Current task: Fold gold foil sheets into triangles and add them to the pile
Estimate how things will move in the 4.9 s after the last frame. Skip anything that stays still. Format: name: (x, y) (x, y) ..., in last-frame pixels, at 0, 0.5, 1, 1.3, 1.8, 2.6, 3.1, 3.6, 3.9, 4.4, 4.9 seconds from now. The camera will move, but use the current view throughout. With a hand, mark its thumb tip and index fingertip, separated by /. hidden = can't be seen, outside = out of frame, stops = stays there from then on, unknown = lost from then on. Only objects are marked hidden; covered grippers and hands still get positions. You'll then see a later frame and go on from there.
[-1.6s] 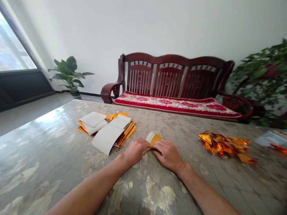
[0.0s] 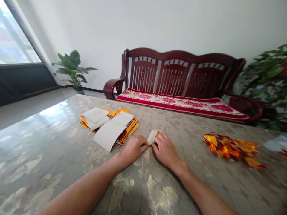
left hand: (146, 145)/(148, 148) (147, 143)/(146, 146) (146, 144)/(148, 147) (143, 145)/(148, 148) (145, 145)/(148, 148) (142, 147)/(149, 149) (142, 146)/(147, 149) (146, 151)/(150, 150) stops
right hand: (154, 143)/(154, 145) (154, 143)/(154, 145) (154, 143)/(154, 145) (154, 143)/(154, 145) (153, 145)/(153, 147) (153, 145)/(153, 146) (153, 144)/(153, 146) (153, 144)/(153, 146) (154, 145)/(152, 140) (159, 143)/(155, 139) (159, 143)/(156, 142)

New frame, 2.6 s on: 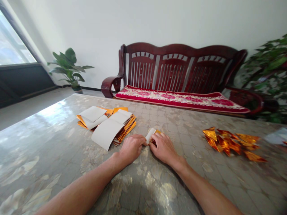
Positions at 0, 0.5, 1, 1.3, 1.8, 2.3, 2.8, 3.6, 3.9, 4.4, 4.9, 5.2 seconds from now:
gold foil sheet with white backing: (152, 136) (151, 135) (151, 135) (151, 135) (152, 137) (152, 137) (152, 137) (152, 136) (152, 136) (152, 137) (155, 142) (155, 142)
left hand: (140, 144)/(147, 147) (140, 144)/(146, 147) (144, 149)/(149, 148) (144, 149)/(147, 149) (145, 149)/(148, 148) (146, 149)/(147, 150) (146, 149)/(147, 149) (150, 143)/(148, 143) (151, 141)/(150, 144) (151, 142)/(152, 142) (154, 149)/(153, 147) (153, 151)/(153, 146)
right hand: (152, 142)/(152, 143) (152, 141)/(152, 144) (152, 141)/(152, 143) (152, 142)/(151, 137) (158, 140)/(154, 136) (157, 140)/(155, 139) (155, 141)/(156, 142) (155, 140)/(154, 138) (155, 139)/(154, 137) (156, 140)/(153, 136) (158, 140)/(152, 138) (159, 138)/(155, 136)

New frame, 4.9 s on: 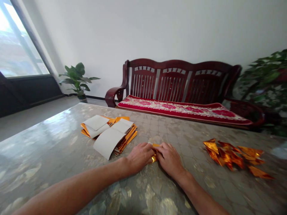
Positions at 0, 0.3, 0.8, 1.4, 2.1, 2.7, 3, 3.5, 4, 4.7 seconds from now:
gold foil sheet with white backing: (155, 152) (155, 153) (156, 155) (159, 158) (160, 160) (159, 160) (159, 161) (159, 166) stops
left hand: (154, 160)/(153, 158) (153, 162)/(153, 157) (157, 166)/(157, 161) (156, 168)/(158, 165) (157, 169)/(159, 166) (159, 170)/(159, 161) stops
right hand: (158, 151)/(152, 148) (159, 148)/(155, 146) (160, 147)/(159, 149) (161, 149)/(160, 149) (161, 152)/(160, 152) (160, 152)/(158, 154) (160, 153)/(157, 154) (159, 154)/(158, 156) (159, 156)/(157, 157) (158, 157)/(156, 155)

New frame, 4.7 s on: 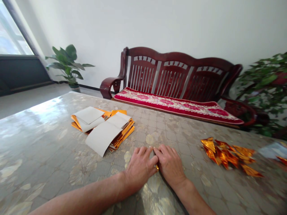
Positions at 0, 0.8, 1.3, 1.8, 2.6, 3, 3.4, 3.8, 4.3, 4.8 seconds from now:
gold foil sheet with white backing: (157, 165) (154, 154) (154, 154) (151, 151) (151, 150) (151, 150) (152, 149) (150, 149) stops
left hand: (156, 168)/(156, 159) (158, 171)/(156, 170) (153, 168)/(152, 169) (146, 161)/(146, 161) (155, 168)/(158, 158) (153, 164)/(155, 160) (155, 166)/(157, 158) (150, 163)/(150, 162) (151, 165)/(151, 162) (152, 166)/(151, 163)
right hand: (156, 154)/(154, 152) (157, 154)/(155, 155) (160, 155)/(154, 157) (159, 151)/(153, 150) (157, 149)/(157, 150) (157, 147)/(156, 149) (157, 145)/(156, 148) (160, 147)/(156, 146) (156, 146)/(154, 147) (156, 146)/(157, 148)

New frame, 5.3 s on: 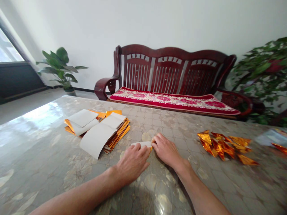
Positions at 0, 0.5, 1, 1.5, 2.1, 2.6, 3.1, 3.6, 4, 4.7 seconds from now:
gold foil sheet with white backing: (145, 146) (145, 146) (146, 149) (146, 149) (146, 150) (144, 151) (143, 153) stops
left hand: (149, 163)/(149, 154) (148, 162)/(150, 153) (145, 158)/(147, 156) (144, 156)/(148, 155) (144, 153)/(147, 155) (141, 152)/(141, 138) (140, 151)/(138, 147) (139, 148)/(137, 151) (139, 149)/(134, 153) (139, 151)/(135, 155)
right hand: (154, 142)/(153, 145) (160, 146)/(151, 146) (155, 146)/(151, 144) (151, 148)/(151, 140) (148, 154)/(149, 141) (150, 149)/(147, 140) (150, 153)/(150, 148) (150, 151)/(151, 153) stops

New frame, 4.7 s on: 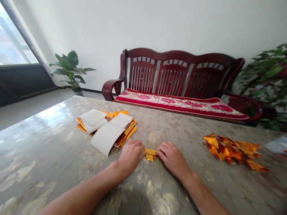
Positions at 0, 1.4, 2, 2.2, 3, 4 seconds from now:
gold foil sheet with white backing: (151, 155) (152, 149) (154, 147) (156, 150) (154, 161) (152, 145)
left hand: (146, 150)/(142, 155) (146, 147)/(149, 150) (152, 155)/(152, 157) (159, 165)/(158, 164) (154, 149)/(150, 152) (149, 141)/(145, 143)
right hand: (157, 150)/(159, 155) (162, 147)/(162, 151) (157, 142)/(157, 150) (158, 142)/(156, 148) (152, 150)/(156, 160) (158, 143)/(157, 138)

